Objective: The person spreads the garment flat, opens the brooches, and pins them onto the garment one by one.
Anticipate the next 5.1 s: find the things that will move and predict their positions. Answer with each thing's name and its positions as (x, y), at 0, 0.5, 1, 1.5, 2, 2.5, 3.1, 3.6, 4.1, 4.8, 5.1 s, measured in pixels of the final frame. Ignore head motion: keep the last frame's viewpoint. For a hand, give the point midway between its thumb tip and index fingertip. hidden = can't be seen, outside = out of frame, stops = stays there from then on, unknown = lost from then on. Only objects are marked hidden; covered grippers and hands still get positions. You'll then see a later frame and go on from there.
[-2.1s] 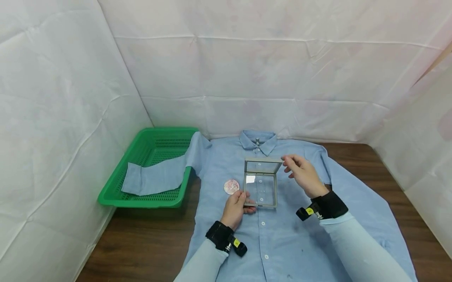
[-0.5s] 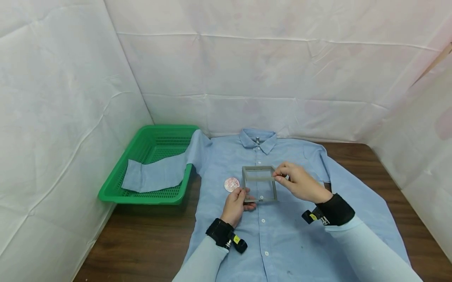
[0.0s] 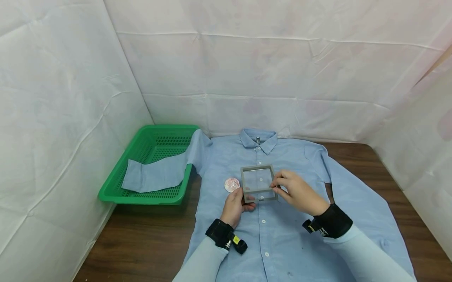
right hand: (272, 192) (271, 197) (270, 198) (270, 190) (275, 183) (274, 186) (274, 187) (274, 187) (268, 188) (259, 203) (259, 204)

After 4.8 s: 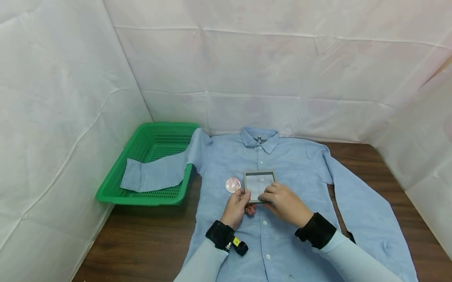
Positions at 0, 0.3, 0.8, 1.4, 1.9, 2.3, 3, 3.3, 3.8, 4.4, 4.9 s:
gray-framed clear display case: (260, 186) (260, 187) (265, 185) (280, 174) (296, 163) (316, 152) (343, 147) (349, 146) (357, 146) (360, 152) (358, 152)
left hand: (250, 192) (250, 193) (247, 190) (262, 202) (285, 234) (285, 238) unknown
right hand: (261, 205) (261, 205) (268, 201) (285, 190) (302, 177) (325, 166) (347, 160) (355, 157) (366, 159) (369, 163) (366, 163)

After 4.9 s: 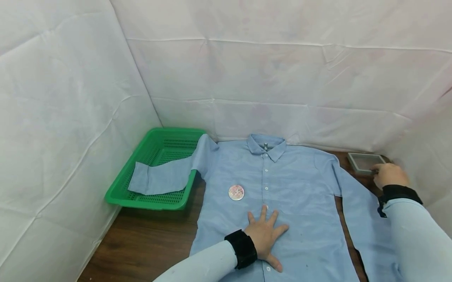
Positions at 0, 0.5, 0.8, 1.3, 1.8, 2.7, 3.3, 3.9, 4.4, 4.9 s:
round pink badge brooch: (237, 193) (237, 193) (237, 193) (237, 193) (237, 193) (240, 191) (240, 192) (240, 193) (241, 193) (249, 189)
left hand: (286, 249) (286, 249) (286, 249) (286, 249) (268, 212) (241, 197) (238, 197) (238, 195) (240, 196) (250, 193)
right hand: (378, 174) (379, 177) (378, 178) (376, 160) (322, 158) (269, 195) (259, 208) (259, 210) (260, 207) (263, 203)

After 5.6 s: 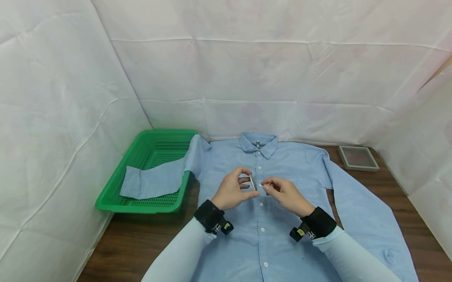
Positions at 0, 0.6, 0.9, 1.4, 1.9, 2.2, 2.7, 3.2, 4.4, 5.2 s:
round pink badge brooch: (252, 183) (255, 184) (255, 185) (257, 185) (257, 185) (257, 185) (257, 185) (258, 185) (262, 178) (272, 161)
left hand: (255, 185) (257, 186) (258, 186) (260, 186) (260, 186) (261, 186) (259, 186) (260, 188) (264, 179) (276, 161)
right hand: (262, 187) (262, 190) (260, 188) (260, 187) (259, 187) (259, 187) (262, 186) (261, 190) (277, 182) (294, 160)

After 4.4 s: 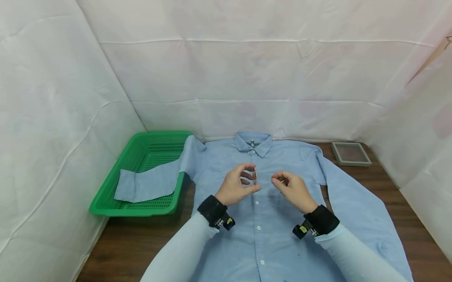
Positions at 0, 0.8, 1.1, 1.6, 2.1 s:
round pink badge brooch: (256, 176) (266, 159) (272, 154) (271, 149) (271, 150)
left hand: (258, 178) (270, 160) (276, 155) (276, 150) (275, 151)
right hand: (272, 180) (288, 158) stops

